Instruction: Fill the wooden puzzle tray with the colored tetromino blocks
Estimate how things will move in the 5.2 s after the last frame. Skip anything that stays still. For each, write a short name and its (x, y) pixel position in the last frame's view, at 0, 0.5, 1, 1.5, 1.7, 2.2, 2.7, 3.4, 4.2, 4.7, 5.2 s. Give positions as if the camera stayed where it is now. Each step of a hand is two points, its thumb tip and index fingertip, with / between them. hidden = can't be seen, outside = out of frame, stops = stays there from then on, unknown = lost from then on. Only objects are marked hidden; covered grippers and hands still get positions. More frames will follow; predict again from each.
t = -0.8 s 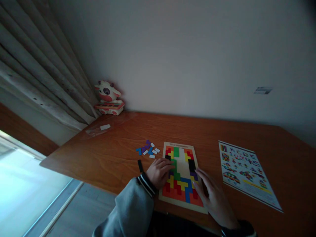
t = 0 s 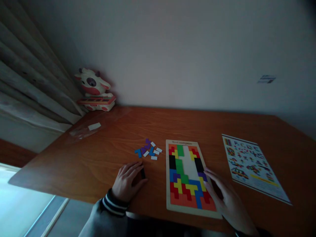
black straight bar block: (143, 172) (153, 179) (173, 183) (190, 191) (200, 181) (213, 175) (212, 173) (210, 173) hidden hidden hidden
blue L-shaped block: (152, 151) (152, 151) (152, 151) (152, 151) (152, 151) (152, 151) (156, 153) (157, 157) (174, 176) (196, 175) (193, 178)
left hand: (145, 178)/(144, 166) (154, 184)/(152, 172) (175, 190)/(174, 176) (194, 207)/(193, 193) (174, 185)/(176, 176) (149, 153)/(155, 149) (152, 157)/(155, 151) (153, 160)/(155, 156) (165, 175)/(170, 174) (185, 186)/(187, 181) (185, 189)/(186, 184)
right hand: (207, 184)/(205, 172) (207, 185)/(204, 172) (208, 187)/(204, 174) (192, 198)/(189, 186) (204, 189)/(200, 181) (218, 182)/(210, 173) (217, 183)/(210, 173) (213, 185)/(209, 176) (180, 186)/(177, 172) (202, 177)/(198, 170) (198, 179)/(194, 173)

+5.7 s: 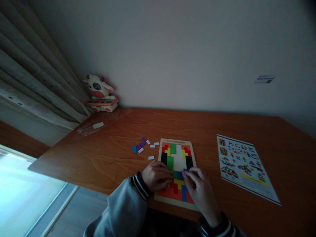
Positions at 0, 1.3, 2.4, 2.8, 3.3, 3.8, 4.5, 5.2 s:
black straight bar block: hidden (148, 172) (142, 168) (145, 169) (172, 190) (176, 183) (199, 170) (199, 171)
left hand: (171, 182)/(173, 179) (150, 175)/(150, 164) (147, 168)/(150, 164) (150, 172)/(151, 166) (175, 197)/(176, 187) (173, 188)/(176, 179) (142, 150)/(146, 146) (143, 154)/(146, 148)
right hand: (184, 175)/(182, 173) (190, 174)/(187, 169) (189, 174)/(187, 169) (189, 174)/(187, 169) (178, 192)/(175, 183) (180, 188)/(180, 181) (199, 177)/(202, 173) (200, 177)/(203, 174)

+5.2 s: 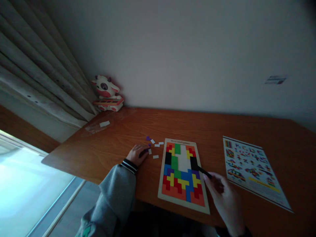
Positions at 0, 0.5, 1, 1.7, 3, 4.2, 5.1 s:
black straight bar block: (203, 172) (204, 172) (204, 172) (205, 170) (188, 183) stops
purple tetromino block: hidden (146, 146) (147, 147) (163, 151) (181, 163) hidden hidden
purple tetromino block: hidden (149, 144) (149, 144) hidden (187, 165) (195, 169) (195, 169)
left hand: (148, 152)/(150, 147) (151, 146)/(151, 142) (149, 147)/(151, 142) (164, 152)/(166, 149) (183, 173)/(186, 169) (176, 164)/(182, 166) (184, 173)/(187, 170)
right hand: (205, 178)/(208, 175) (205, 179)/(208, 175) (206, 178)/(209, 175) (207, 177)/(210, 174) (188, 170)/(185, 165) (198, 174)/(195, 168) (198, 173)/(195, 168)

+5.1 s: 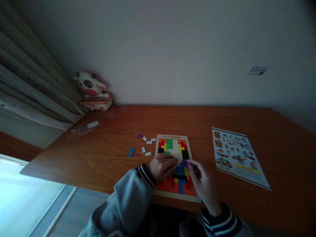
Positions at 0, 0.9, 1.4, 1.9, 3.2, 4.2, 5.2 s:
blue L-shaped block: (131, 152) (131, 152) (131, 152) (131, 152) (132, 154) (138, 153) (171, 152)
left hand: (176, 168)/(179, 164) (178, 175)/(181, 165) (176, 170)/(178, 165) (173, 165)/(175, 166) (136, 152)/(140, 146) (138, 157)/(139, 149) (174, 160)/(175, 156)

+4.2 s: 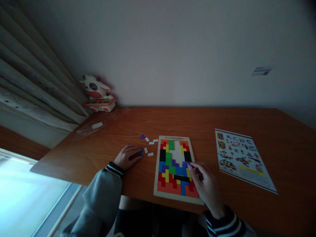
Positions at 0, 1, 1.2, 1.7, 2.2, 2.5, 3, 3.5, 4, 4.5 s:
blue L-shaped block: (141, 153) (173, 153) (172, 153) (172, 154) (172, 153) (177, 155) stops
small purple block: (143, 136) (143, 136) (143, 136) (143, 136) (143, 136) (143, 136) (143, 136) (144, 136) (146, 143) hidden
small white tile: (156, 140) (156, 140) (156, 140) (156, 140) (156, 140) (156, 140) (156, 140) (154, 144) (153, 148) (153, 151)
small white tile: (152, 143) (152, 143) (152, 143) (152, 143) (152, 143) (152, 143) (152, 143) (151, 146) (150, 150) (150, 153)
left hand: (140, 157)/(142, 150) (176, 161)/(177, 157) (174, 160)/(175, 155) (173, 159)/(175, 155) (173, 160)/(175, 158) (160, 151)/(162, 148) (159, 156)/(164, 150) (158, 152)/(159, 140) (153, 154)/(157, 149) (150, 159)/(151, 147)
right hand: (190, 168)/(188, 165) (190, 168)/(188, 165) (191, 168)/(188, 165) (191, 168)/(189, 165) (191, 168)/(190, 162) (193, 168)/(190, 161) (194, 166)/(192, 160) (195, 167)/(193, 161) (195, 168)/(192, 161) (197, 168)/(194, 162)

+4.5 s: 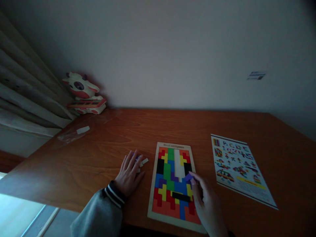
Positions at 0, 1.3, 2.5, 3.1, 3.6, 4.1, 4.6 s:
purple tetromino block: (188, 178) (185, 174) (181, 177) stops
right hand: (194, 183)/(190, 174) (188, 175)/(185, 172) (185, 176)/(182, 172) (182, 188)/(179, 174) (179, 191)/(173, 178) (178, 185)/(173, 175) (186, 203)/(183, 194)

